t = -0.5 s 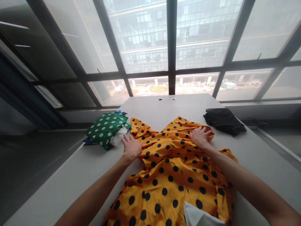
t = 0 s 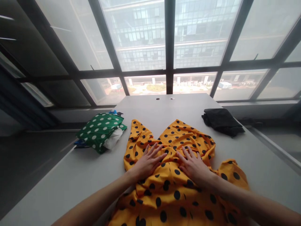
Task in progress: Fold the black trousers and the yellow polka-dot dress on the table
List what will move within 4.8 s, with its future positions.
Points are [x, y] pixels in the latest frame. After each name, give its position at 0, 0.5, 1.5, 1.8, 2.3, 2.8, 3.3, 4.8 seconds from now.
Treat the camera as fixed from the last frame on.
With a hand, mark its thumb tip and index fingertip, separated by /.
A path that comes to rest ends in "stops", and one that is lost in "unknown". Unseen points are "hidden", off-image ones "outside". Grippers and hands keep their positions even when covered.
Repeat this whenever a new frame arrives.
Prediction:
yellow polka-dot dress: [172, 173] [170, 154] [172, 158] [169, 158] [170, 159] [171, 157] [171, 124] [164, 153]
left hand: [160, 163]/[167, 155] [158, 124]/[160, 118] [162, 152]/[165, 147] [160, 136]/[160, 130] [157, 144]/[156, 137] [167, 150]/[168, 140] [166, 115]/[167, 113] [150, 121]/[148, 119]
right hand: [179, 167]/[177, 152] [175, 126]/[175, 119] [181, 151]/[182, 149] [179, 140]/[180, 132] [184, 149]/[188, 140] [175, 155]/[176, 144] [175, 116]/[176, 115] [171, 129]/[176, 123]

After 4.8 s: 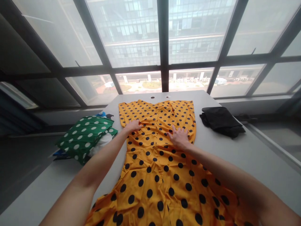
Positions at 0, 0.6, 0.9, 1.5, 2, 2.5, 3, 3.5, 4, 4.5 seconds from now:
yellow polka-dot dress: [160, 157] [161, 161] [164, 160] [164, 162] [168, 142] [166, 147] [163, 145] [166, 156] stops
left hand: [144, 123]/[142, 120] [153, 134]/[149, 133] [155, 124]/[154, 118] [160, 139]/[159, 131] [160, 107]/[160, 104] [156, 142]/[156, 133] [155, 145]/[156, 137] [152, 156]/[152, 145] stops
right hand: [167, 131]/[172, 124] [180, 122]/[188, 122] [173, 124]/[174, 119] [170, 142]/[171, 133] [172, 110]/[173, 106] [175, 143]/[177, 134] [170, 143]/[173, 133] [183, 152]/[182, 142] [188, 157]/[189, 146] [188, 158]/[186, 148]

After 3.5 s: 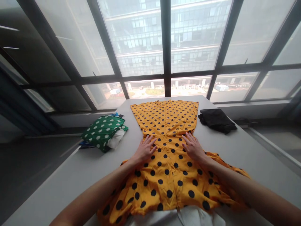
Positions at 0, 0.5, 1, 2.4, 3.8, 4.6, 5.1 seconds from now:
yellow polka-dot dress: [168, 148] [170, 147] [170, 147] [171, 148] [168, 154] [180, 151] [183, 149]
left hand: [157, 147]/[157, 139] [155, 148]/[155, 140] [155, 147]/[155, 140] [156, 147]/[156, 140] [136, 163]/[140, 158] [161, 158]/[163, 154] [172, 166]/[172, 162]
right hand: [183, 144]/[182, 136] [187, 148]/[188, 141] [187, 149]/[186, 142] [188, 148]/[187, 142] [116, 222]/[122, 176] [178, 161]/[176, 159] [193, 159]/[191, 154]

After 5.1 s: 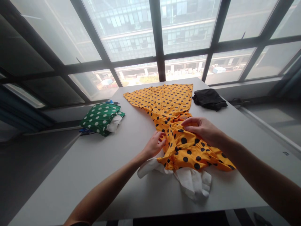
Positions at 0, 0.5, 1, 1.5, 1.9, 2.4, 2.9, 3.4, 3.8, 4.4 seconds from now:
yellow polka-dot dress: [175, 124] [175, 124] [176, 123] [179, 121] [181, 121] [182, 120] stops
left hand: [167, 140]/[167, 137] [168, 173]/[175, 156] [164, 174]/[178, 164] [179, 155]/[187, 153] [190, 167]/[196, 164] [188, 174]/[194, 171] [187, 174]/[193, 172] [186, 175]/[193, 173] [185, 175]/[193, 175] [192, 191]/[197, 193]
right hand: [182, 129]/[181, 126] [195, 129]/[192, 125] [204, 130]/[199, 124] [210, 123]/[206, 113] [225, 131]/[222, 118] [228, 137]/[224, 125] [231, 153]/[227, 142] [232, 134]/[230, 128] [234, 150]/[232, 145] [209, 140]/[205, 135]

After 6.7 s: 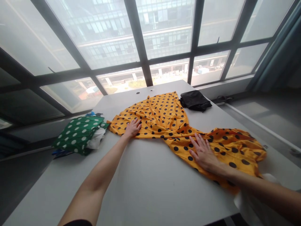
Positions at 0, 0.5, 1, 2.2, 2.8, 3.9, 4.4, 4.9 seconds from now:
yellow polka-dot dress: [179, 134] [181, 138] [169, 146] [161, 151] [159, 155] [165, 148] [163, 154] [161, 157]
left hand: [141, 124]/[140, 120] [139, 146]/[137, 139] [138, 186]/[132, 182] [145, 133]/[144, 127] [145, 133]/[144, 127] [112, 151]/[117, 144] [108, 163]/[112, 153] [85, 191]/[89, 183]
right hand: [191, 149]/[190, 138] [205, 151]/[199, 140] [209, 150]/[200, 140] unknown

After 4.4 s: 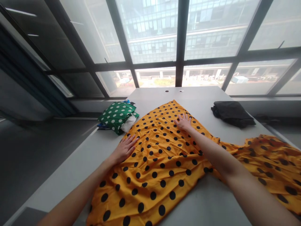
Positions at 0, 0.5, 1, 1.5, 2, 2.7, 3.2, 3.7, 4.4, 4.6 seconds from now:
yellow polka-dot dress: [183, 157] [183, 160] [187, 159] [186, 148] [190, 150] [201, 150] [207, 147] stops
left hand: [135, 147]/[138, 139] [117, 163]/[120, 158] [138, 190]/[139, 187] [139, 167]/[143, 161] [155, 173]/[161, 157] [146, 112]/[146, 109] [158, 92]/[154, 95] [162, 100]/[160, 101] [147, 123]/[145, 119] [147, 125]/[147, 120]
right hand: [174, 120]/[178, 115] [165, 127]/[164, 122] outside/[156, 217] [161, 147]/[165, 150] [177, 133]/[176, 136] [227, 152]/[228, 152] [231, 147]/[240, 154] [233, 145]/[242, 155] [234, 144]/[234, 150] [233, 145]/[232, 149]

